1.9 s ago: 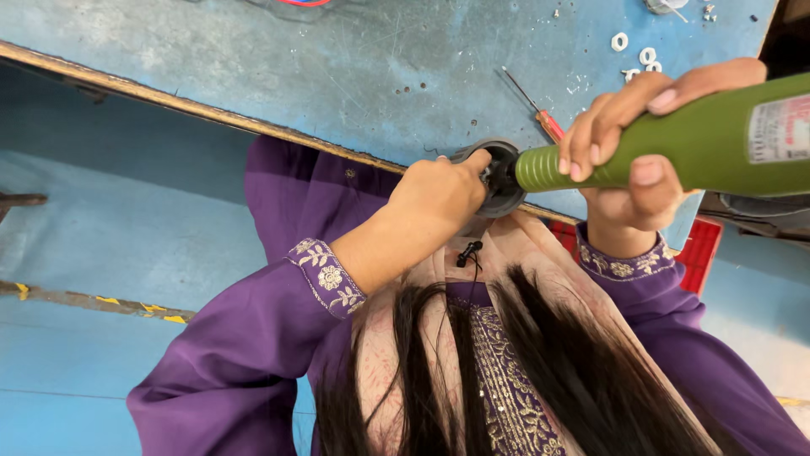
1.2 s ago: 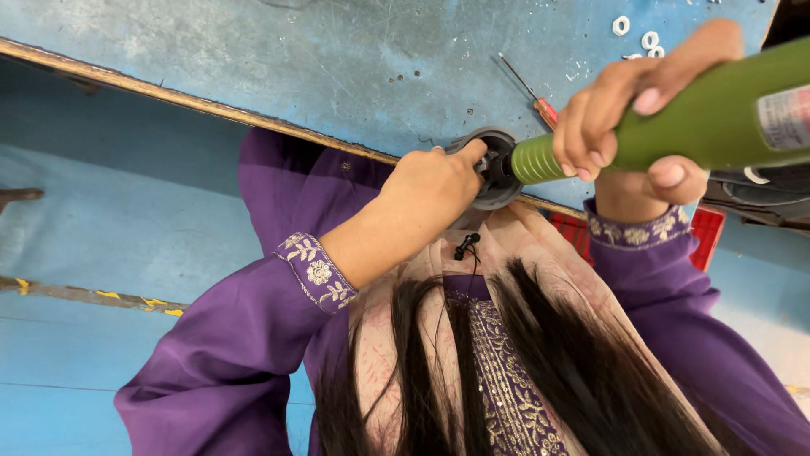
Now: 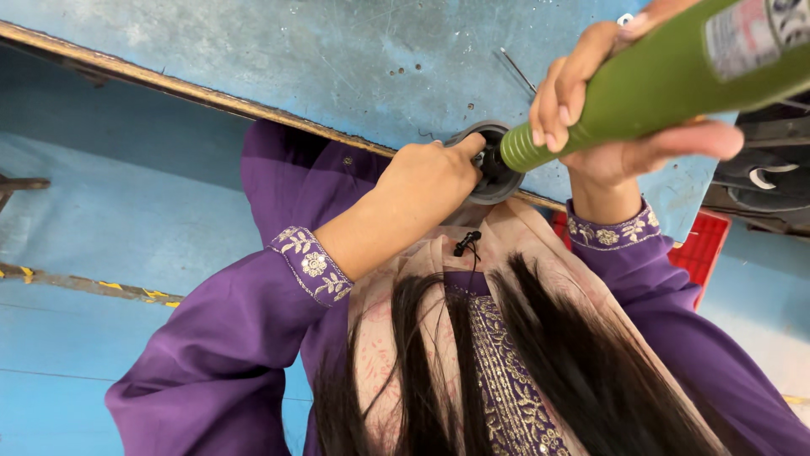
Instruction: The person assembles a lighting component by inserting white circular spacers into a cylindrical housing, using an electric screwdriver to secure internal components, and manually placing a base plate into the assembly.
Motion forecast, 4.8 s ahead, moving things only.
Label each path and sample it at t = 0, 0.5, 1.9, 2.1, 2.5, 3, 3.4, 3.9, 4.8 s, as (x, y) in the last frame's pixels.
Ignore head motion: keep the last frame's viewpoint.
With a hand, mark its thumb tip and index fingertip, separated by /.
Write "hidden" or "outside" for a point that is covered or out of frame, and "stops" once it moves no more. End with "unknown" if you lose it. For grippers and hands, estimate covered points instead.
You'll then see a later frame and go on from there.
green electric screwdriver: (645, 81) (635, 67) (650, 126) (647, 132) (648, 136) (735, 87) (749, 56) (758, 75) (773, 108)
dark gray cylindrical lamp housing: (489, 162) (491, 157) (492, 158) (492, 157) (492, 161) (478, 165) (464, 181) (453, 177) (460, 204)
left hand: (457, 177)/(450, 181) (457, 174)/(454, 175) (460, 173)/(459, 168) (459, 174)/(459, 165) (459, 176)/(455, 175) (453, 180)/(456, 178) (448, 179)/(468, 155) (440, 169)/(446, 152) (473, 83)/(473, 53)
right hand: (736, 148)/(621, 35) (745, 109)/(606, 25) (684, 181)/(647, 84) (681, 187)/(646, 91) (709, 192)/(646, 87) outside/(806, 53) (508, 205)/(538, 160) (474, 196)/(474, 153) (652, 211)/(678, 143)

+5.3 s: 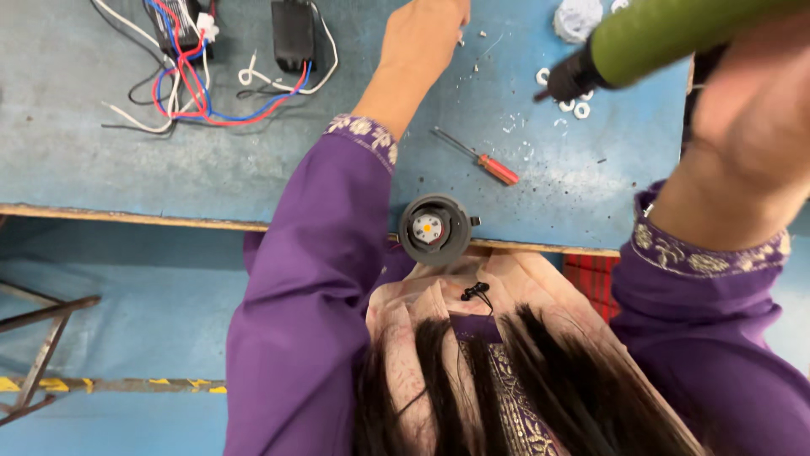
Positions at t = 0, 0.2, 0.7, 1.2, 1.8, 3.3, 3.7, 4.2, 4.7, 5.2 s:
green electric screwdriver: (671, 32) (742, 89) (730, 169) (657, 85) (629, 88) (566, 133) (547, 135) (508, 133) (505, 136) (551, 128)
dark gray cylindrical lamp housing: (435, 231) (435, 231) (435, 231) (435, 231) (435, 231) (445, 203) stops
small silver screw: hidden hidden hidden (442, 142) (435, 160) hidden hidden hidden hidden hidden
left hand: (452, 30)/(455, 20) (389, 31)/(389, 21) (393, 1)/outside (431, 147)/(428, 142) (424, 163)/(426, 154) (432, 244)/(410, 170) stops
right hand: (769, 87)/(735, 36) outside outside/(776, 126) (789, 132)/(691, 14) (777, 111)/(632, 47) (593, 172)/(520, 115) (562, 175)/(495, 115) (498, 184)/(437, 136) (494, 184)/(429, 138) (578, 173)/(497, 99)

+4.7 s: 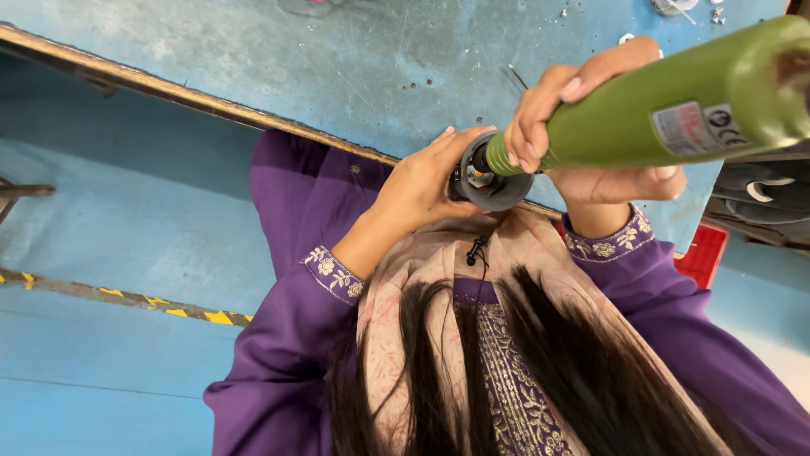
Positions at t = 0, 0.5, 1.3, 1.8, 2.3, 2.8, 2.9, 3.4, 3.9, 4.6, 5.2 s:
green electric screwdriver: (635, 117) (689, 121) (666, 122) (653, 126) (732, 113) hidden hidden hidden hidden (689, 105) (689, 105)
dark gray cylindrical lamp housing: (492, 171) (496, 174) (492, 171) (492, 173) (499, 166) (512, 161) (509, 160) (504, 161) (495, 157) (490, 156) (505, 128)
small red-handled screwdriver: (521, 81) (521, 81) (521, 81) (521, 81) (521, 81) (549, 132) (569, 129) (546, 173) (523, 180) (543, 170) (531, 163)
left hand: (480, 207)/(488, 124) (479, 211)/(489, 129) (476, 209)/(483, 128) (474, 210)/(483, 130) (477, 210)/(482, 130) (482, 214)/(481, 134) (482, 213)/(481, 133) (480, 208)/(482, 134) (478, 209)/(477, 134) (480, 210)/(474, 131) (445, 181)/(451, 175)
right hand: (672, 163)/(586, 90) (758, 177)/(698, 66) (715, 178)/(662, 71) (696, 178)/(639, 76) outside/(782, 76) (549, 143)/(565, 124) (563, 139)/(581, 125) (539, 176)/(572, 160) (509, 176)/(539, 165) (527, 167)/(565, 161) (515, 163)/(556, 152)

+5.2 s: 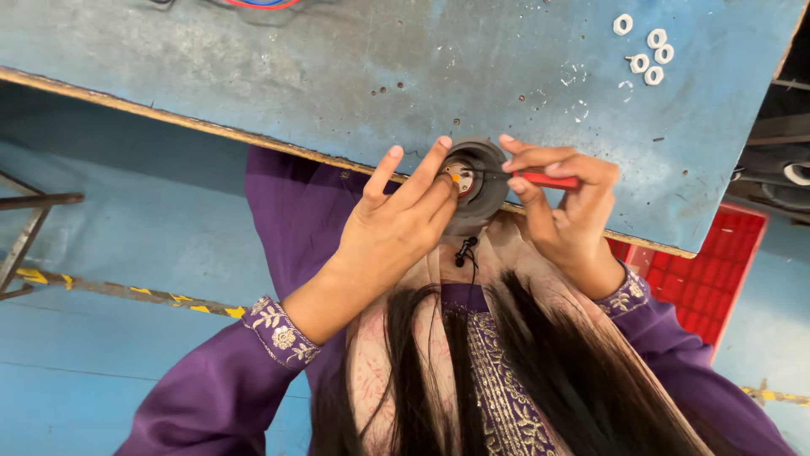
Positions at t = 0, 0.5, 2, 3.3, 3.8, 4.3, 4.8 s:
small red-handled screwdriver: (532, 179) (517, 172) (471, 160) (521, 168) (539, 164) (513, 174) (508, 174)
left hand: (435, 200)/(442, 192) (437, 194)/(439, 184) (432, 187)/(440, 159) (425, 193)/(433, 171) (434, 196)/(441, 177) (430, 195)/(432, 185) (430, 193)/(430, 183)
right hand: (514, 177)/(559, 168) (496, 173)/(534, 160) (453, 160)/(473, 132) (498, 176)/(547, 157) (519, 169)/(567, 152) (492, 182)/(537, 158) (484, 179)/(529, 158)

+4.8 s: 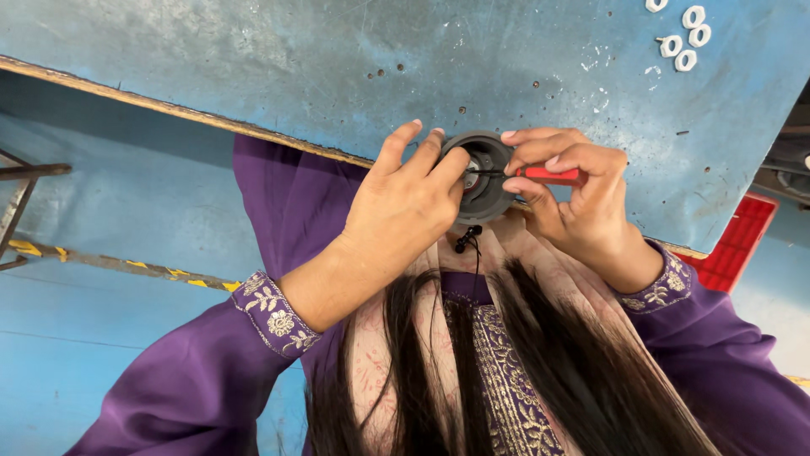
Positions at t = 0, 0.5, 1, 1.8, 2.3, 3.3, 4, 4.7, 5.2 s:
green electric screwdriver: (770, 160) (770, 160) (770, 160) (770, 160) (770, 160) hidden hidden (696, 263) (672, 211)
dark gray cylindrical lamp housing: (476, 176) (479, 172) (482, 174) (474, 179) (478, 179) (479, 187) (487, 194) (483, 193) (483, 187)
small red-handled screwdriver: (534, 174) (534, 182) (559, 175) (513, 175) (502, 149) (583, 135) stops
left hand: (445, 187)/(445, 176) (447, 192)/(451, 174) (444, 192)/(454, 165) (445, 192)/(453, 172) (442, 192)/(452, 177) (463, 221)/(458, 140) (473, 234)/(460, 150) (474, 237)/(462, 144) (472, 235)/(463, 140)
right hand: (504, 175)/(559, 157) (504, 177)/(556, 175) (525, 168)/(587, 162) (491, 165)/(539, 149) (488, 145)/(524, 117) (481, 231)/(480, 174) outside outside/(712, 200) outside/(717, 127)

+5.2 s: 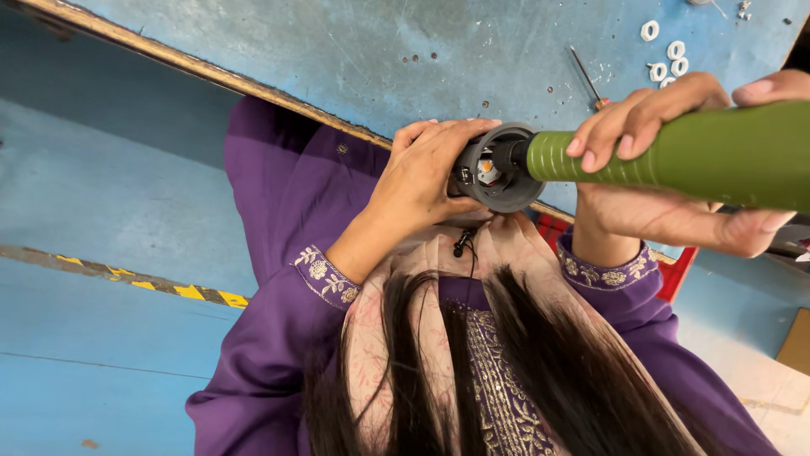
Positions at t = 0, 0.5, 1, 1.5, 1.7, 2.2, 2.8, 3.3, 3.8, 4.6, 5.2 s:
green electric screwdriver: (690, 155) (682, 154) (721, 152) (725, 170) (711, 174) (703, 192) (776, 163) (703, 150) (680, 151) (717, 164) (763, 174)
dark gray cylindrical lamp housing: (502, 167) (505, 169) (505, 168) (504, 168) (506, 167) (504, 170) (506, 175) (506, 171) (502, 171) (503, 176) (520, 152)
left hand: (484, 211)/(493, 123) (487, 210)/(498, 121) (484, 212)/(493, 124) (483, 213)/(493, 125) (483, 212)/(493, 124) (482, 213)/(495, 125) (481, 218)/(494, 132) (482, 213)/(494, 126) (483, 214)/(491, 124) (475, 221)/(491, 137) (502, 148)/(499, 154)
right hand: (785, 238)/(707, 109) (753, 218)/(669, 111) outside/(770, 86) outside/(784, 105) outside/(748, 115) (799, 274)/(687, 159) outside (806, 227)/(695, 112) (784, 222)/(651, 122) outside/(716, 121) outside

